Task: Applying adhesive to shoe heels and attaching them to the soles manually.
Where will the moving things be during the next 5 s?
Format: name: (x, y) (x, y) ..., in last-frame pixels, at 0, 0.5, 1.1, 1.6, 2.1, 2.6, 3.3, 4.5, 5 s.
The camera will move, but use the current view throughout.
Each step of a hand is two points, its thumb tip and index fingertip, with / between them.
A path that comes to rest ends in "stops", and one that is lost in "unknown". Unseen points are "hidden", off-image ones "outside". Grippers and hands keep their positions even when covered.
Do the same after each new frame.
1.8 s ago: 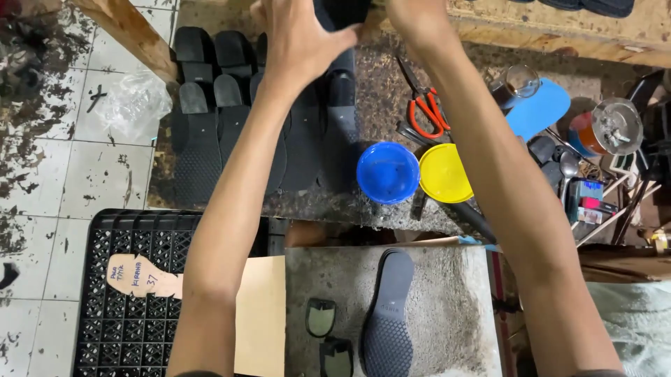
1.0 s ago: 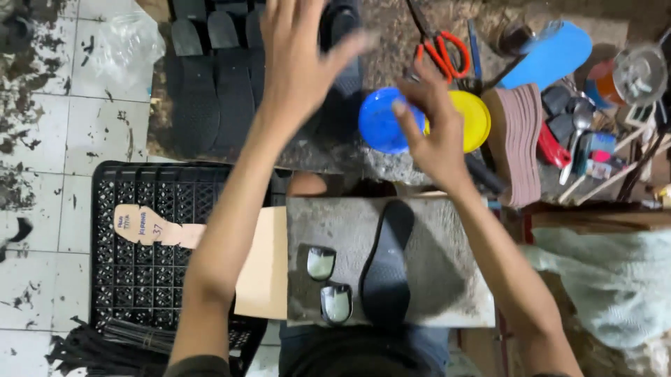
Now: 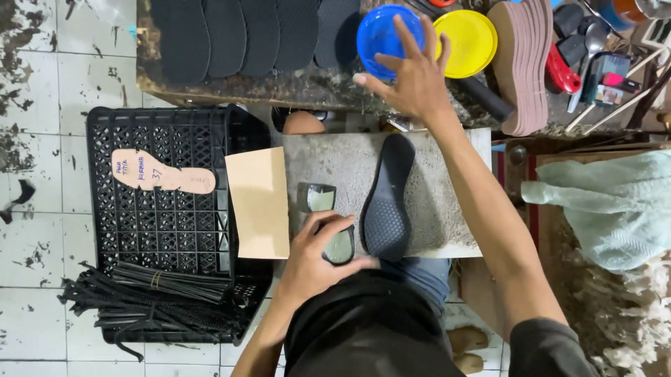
black block heel: (338, 242) (340, 230) (354, 196) (374, 215) (376, 222) (377, 228) (383, 229) (379, 232) (393, 242)
left hand: (366, 262)/(353, 218) (341, 222)/(343, 205) (336, 199)/(342, 173) (351, 214)/(356, 182) (351, 222)/(364, 191) (352, 230)/(360, 195) (352, 220)/(371, 193) (352, 219)/(371, 193) (384, 239)/(398, 185)
right hand: (361, 79)/(374, 55) (364, 80)/(384, 52) (413, 96)/(410, 99) (373, 278)/(369, 210) (385, 284)/(373, 226) (373, 280)/(385, 203) (375, 287)/(378, 214) (386, 282)/(388, 219) (426, 237)/(409, 174)

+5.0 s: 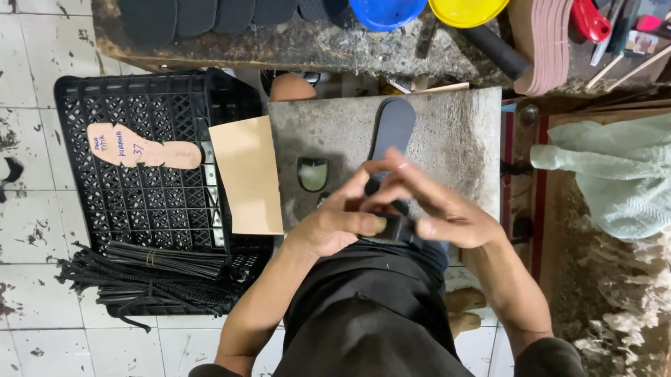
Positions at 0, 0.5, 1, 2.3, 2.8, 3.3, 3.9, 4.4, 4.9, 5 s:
black block heel: (390, 222) (475, 170) (475, 167) (411, 198) (410, 207) (399, 185) (390, 162) stops
black textured rubber sole: (390, 145) (394, 169) (396, 168) (396, 232) (399, 236) (394, 223) (391, 213) (387, 211) stops
left hand: (375, 228)/(392, 164) (413, 162)/(382, 137) (413, 155)/(408, 140) (374, 202)/(403, 199) (381, 206)/(407, 223) (369, 190)/(395, 178) (385, 180)/(379, 164) (385, 175)/(380, 161) (384, 179)/(377, 165) (387, 184)/(379, 169)
right hand: (423, 224)/(405, 152) (518, 183)/(506, 102) (509, 183)/(509, 111) (403, 233)/(495, 192) (410, 242)/(489, 212) (428, 214)/(479, 131) (410, 179)/(429, 120) (406, 173)/(421, 119) (401, 179)/(417, 119) (402, 184)/(418, 120)

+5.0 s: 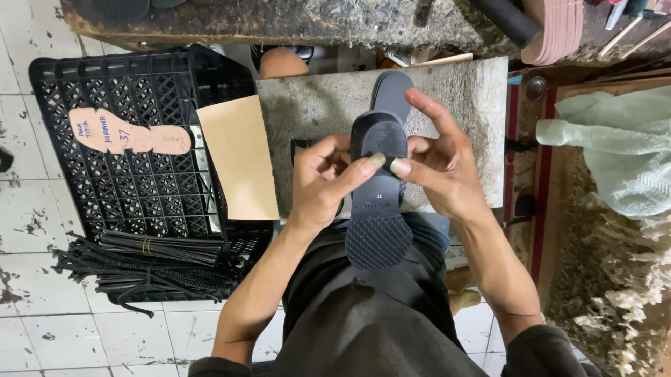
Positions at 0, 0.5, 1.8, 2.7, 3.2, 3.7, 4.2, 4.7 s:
black block heel: (379, 140) (395, 186) (353, 5) hidden hidden hidden hidden hidden
black block heel: (300, 148) (300, 148) (300, 148) (300, 148) (300, 148) (300, 148) (308, 161) (322, 164)
black textured rubber sole: (377, 195) (389, 219) (353, 98) outside outside hidden hidden hidden
left hand: (379, 166)/(371, 150) (384, 221)/(374, 192) (350, 112)/(310, 37) unknown
right hand: (396, 166)/(413, 94) (412, 219)/(458, 115) (377, 114)/outside unknown

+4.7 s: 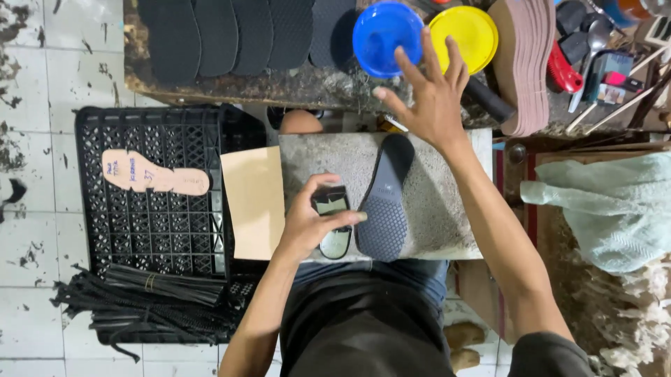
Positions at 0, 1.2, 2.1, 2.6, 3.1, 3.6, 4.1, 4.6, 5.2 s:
black block heel: (331, 204) (376, 230) (360, 225) (372, 227) (374, 231) (384, 235) (371, 225) (374, 237) (394, 245)
left hand: (359, 216)/(342, 185) (350, 235)/(364, 201) (338, 228)/(354, 195) (349, 220)/(372, 198) (345, 219)/(370, 196) (354, 222)/(374, 199) (337, 212)/(365, 192) (343, 221)/(369, 199) (386, 248)/(397, 196)
right hand: (376, 94)/(393, 51) (367, 299)/(369, 227) (374, 298)/(380, 230) (376, 307)/(368, 239) (382, 303)/(383, 233) (370, 304)/(372, 229) (382, 308)/(385, 239) (385, 282)/(393, 220) (422, 247)/(398, 181)

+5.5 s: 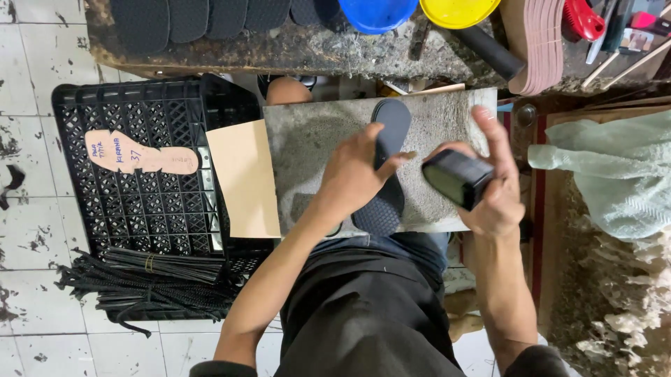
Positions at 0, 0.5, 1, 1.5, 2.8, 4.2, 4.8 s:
black block heel: (457, 178) (478, 164) (417, 192) (400, 198) (386, 191) (378, 162) (378, 157)
black textured rubber sole: (384, 168) (388, 167) (378, 212) (379, 239) (378, 233) (377, 217) (376, 212)
left hand: (404, 160)/(387, 134) (406, 162)/(388, 134) (360, 169)/(386, 149) (365, 201)/(390, 185) (359, 197)/(389, 186) (379, 180)/(372, 170) (378, 171)/(371, 164)
right hand: (484, 200)/(468, 112) (521, 173)/(513, 105) (421, 232)/(494, 150) (390, 234)/(475, 190) (414, 235)/(483, 156) (399, 181)/(416, 128) (393, 176)/(413, 119)

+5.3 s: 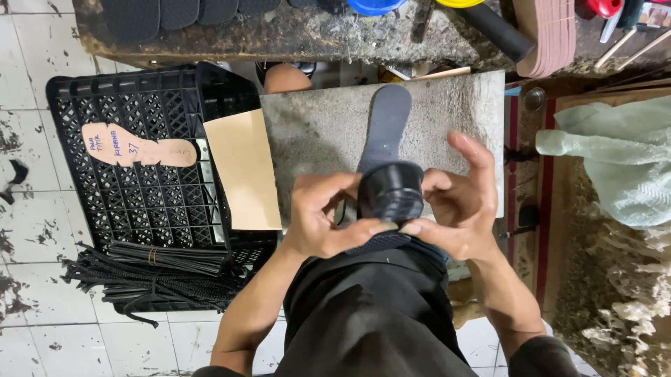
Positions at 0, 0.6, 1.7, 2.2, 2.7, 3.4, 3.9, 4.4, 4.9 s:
black block heel: (391, 194) (380, 165) hidden hidden hidden hidden hidden hidden hidden
black block heel: (340, 212) (340, 212) (340, 212) (340, 212) (340, 212) (339, 206) (320, 194) (346, 159) (368, 182)
black textured rubber sole: (384, 226) (374, 210) outside hidden hidden hidden hidden hidden hidden
left hand: (381, 221)/(376, 194) (373, 194)/(372, 173) outside unknown
right hand: (404, 215)/(451, 125) (397, 196)/(441, 109) unknown

